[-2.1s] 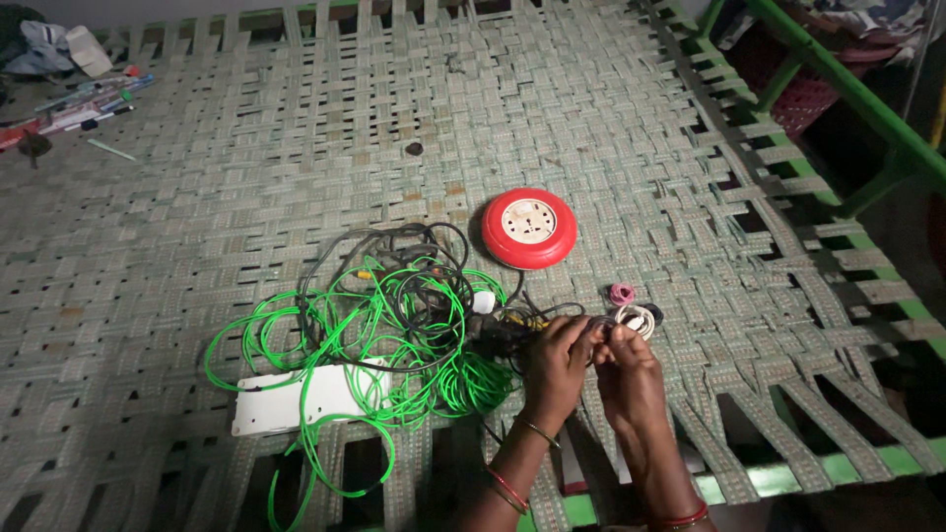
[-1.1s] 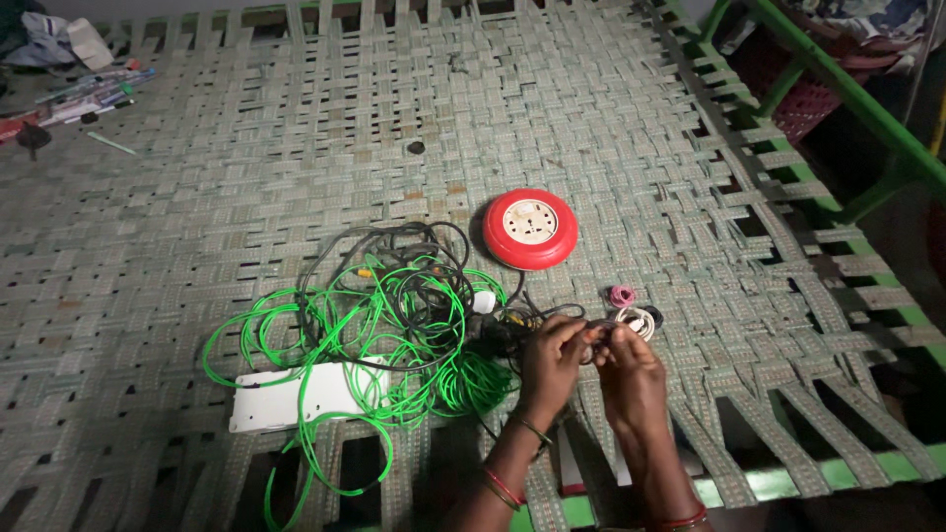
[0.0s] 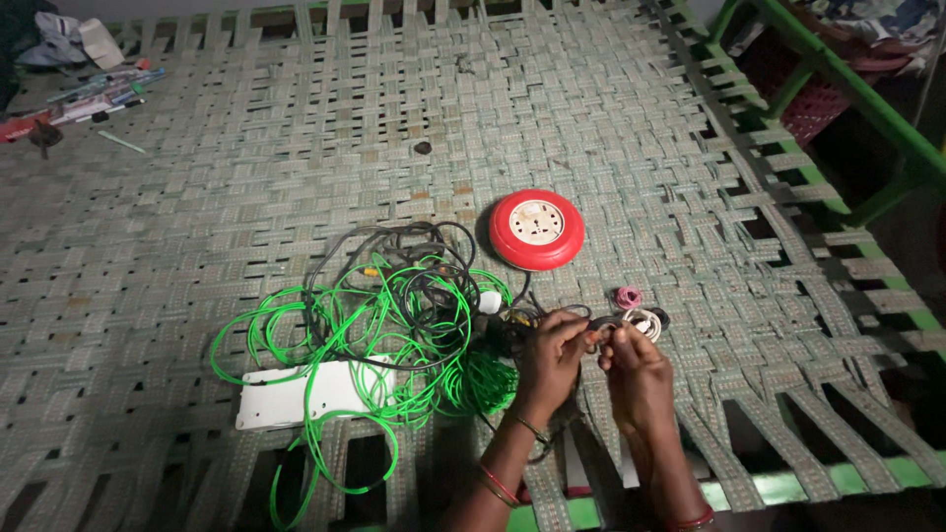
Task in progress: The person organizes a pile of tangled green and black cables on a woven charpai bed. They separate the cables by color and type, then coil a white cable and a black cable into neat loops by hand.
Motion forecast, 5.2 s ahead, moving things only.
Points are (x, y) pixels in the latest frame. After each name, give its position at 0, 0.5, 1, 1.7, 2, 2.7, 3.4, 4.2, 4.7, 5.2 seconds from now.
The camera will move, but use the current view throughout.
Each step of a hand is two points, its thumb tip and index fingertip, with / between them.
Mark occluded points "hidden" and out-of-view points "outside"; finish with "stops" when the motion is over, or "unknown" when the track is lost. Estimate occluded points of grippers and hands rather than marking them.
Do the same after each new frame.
thin black cable: (606, 327) (619, 327) (620, 324) (616, 322) (624, 320) (616, 339) (613, 331) (621, 336) (621, 327) (616, 340)
left hand: (590, 334)/(592, 324) (599, 339)/(603, 326) (598, 333)/(604, 318) (599, 328)/(600, 319) (613, 334)/(607, 323) (603, 333)/(599, 326) (605, 336)/(599, 322) (601, 340)/(599, 331) (609, 338)/(608, 332) (599, 344)/(603, 330)
right hand: (620, 333)/(609, 325) (640, 330)/(627, 325) (637, 328)/(628, 330) (633, 326)/(626, 326) (642, 325)/(632, 324) (633, 346)/(616, 353) (638, 339)/(622, 344) (644, 338)/(629, 337) (640, 331)/(621, 335) (629, 339)/(623, 330)

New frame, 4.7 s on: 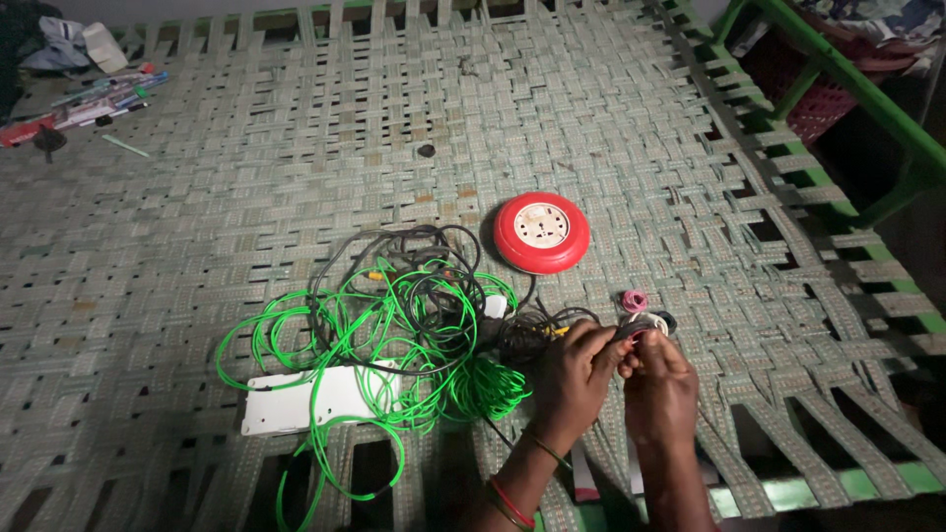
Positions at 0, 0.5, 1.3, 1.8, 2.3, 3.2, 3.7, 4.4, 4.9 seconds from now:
thin black cable: (634, 331) (629, 344) (627, 330) (626, 338) (636, 331) (614, 345) (636, 331) (623, 349) (641, 333)
left hand: (623, 343)/(621, 336) (613, 348)/(617, 334) (612, 338)/(613, 333) (614, 341)/(614, 329) (624, 342)/(621, 335) (603, 343)/(600, 335) (625, 345)/(625, 339) (599, 355)/(612, 342) (615, 350)/(613, 332)
right hand: (653, 334)/(633, 339) (642, 343)/(636, 333) (647, 331)/(625, 334) (646, 338)/(631, 332) (658, 330)/(636, 331) (631, 345)/(621, 333) (669, 329)/(650, 329) (642, 353)/(629, 342) (677, 330)/(657, 336)

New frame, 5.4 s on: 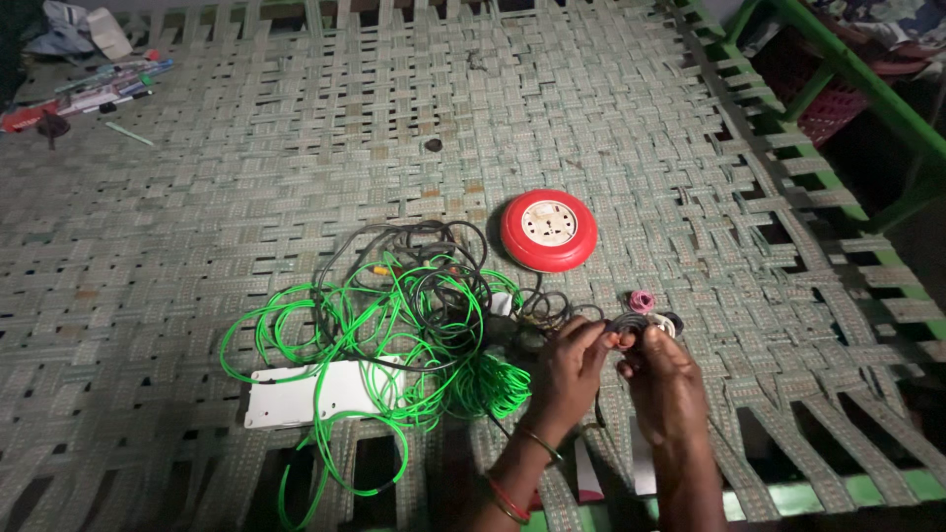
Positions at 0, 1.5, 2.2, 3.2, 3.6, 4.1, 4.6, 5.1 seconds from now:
thin black cable: (628, 327) (632, 347) (642, 328) (649, 340) (642, 341) (636, 335) (630, 349) (640, 340)
left hand: (612, 336)/(608, 330) (623, 352)/(619, 337) (626, 342)/(632, 340) (638, 358)/(633, 339) (621, 342)/(621, 333) (620, 339)/(619, 332) (621, 348)/(620, 336) (634, 349)/(625, 333)
right hand: (656, 333)/(634, 338) (652, 344)/(645, 332) (671, 328)/(648, 336) (687, 332)/(667, 341) (671, 335)/(653, 335) (665, 333)/(647, 339) (642, 350)/(639, 334) (669, 336)/(650, 336)

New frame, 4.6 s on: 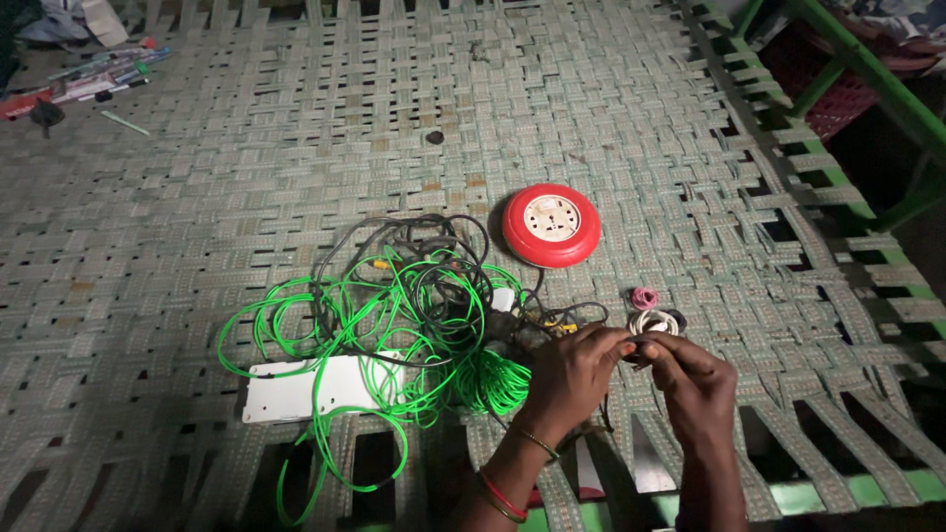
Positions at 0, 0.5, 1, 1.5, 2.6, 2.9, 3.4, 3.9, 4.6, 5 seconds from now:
thin black cable: (637, 349) (647, 339) (631, 343) (633, 340) (619, 350) (650, 327) (626, 334) (630, 335) (645, 324) (634, 354)
left hand: (629, 348)/(628, 335) (642, 349)/(633, 332) (617, 344)/(617, 332) (624, 339)/(625, 334) (590, 324)/(599, 319) (626, 338)/(629, 319) (596, 337)/(605, 316) (610, 332)/(616, 316) (630, 338)/(633, 332) (618, 353)/(626, 339)
right hand: (649, 349)/(646, 334) (676, 336)/(657, 335) (647, 351)/(636, 338) (649, 344)/(638, 335) (642, 349)/(631, 341) (671, 333)/(655, 328) (644, 347)/(640, 326) (645, 346)/(639, 330) (664, 331)/(647, 329) (654, 365)/(641, 351)

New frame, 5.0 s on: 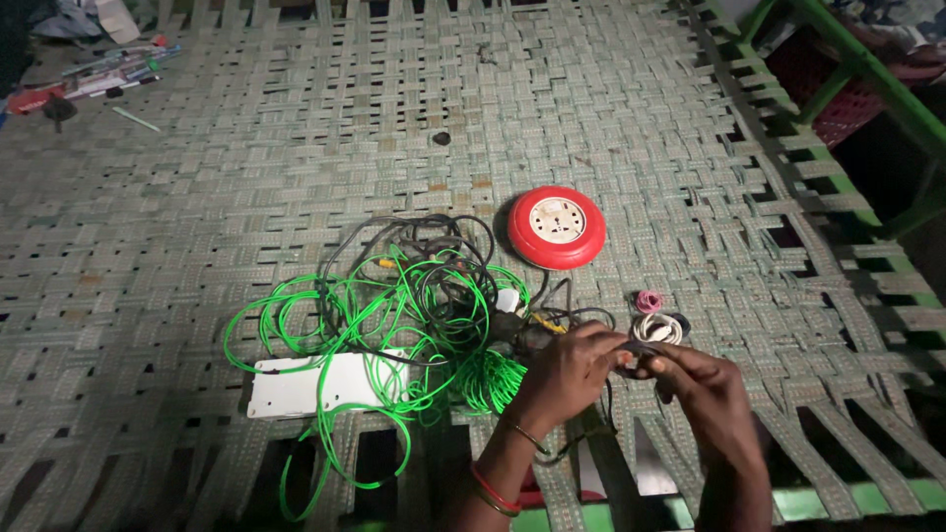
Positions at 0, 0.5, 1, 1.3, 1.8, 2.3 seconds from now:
thin black cable: (634, 356) (646, 333) (636, 352) (630, 360) (641, 348) (634, 354)
left hand: (619, 355)/(627, 340) (642, 354)/(629, 327) (623, 351)/(624, 338) (616, 356)/(626, 340) (622, 349)/(626, 327) (609, 350)/(625, 332)
right hand: (654, 367)/(641, 353) (676, 336)/(653, 339) (648, 361)/(645, 341) (646, 360)/(640, 341) (667, 346)/(656, 334) (645, 357)/(637, 340)

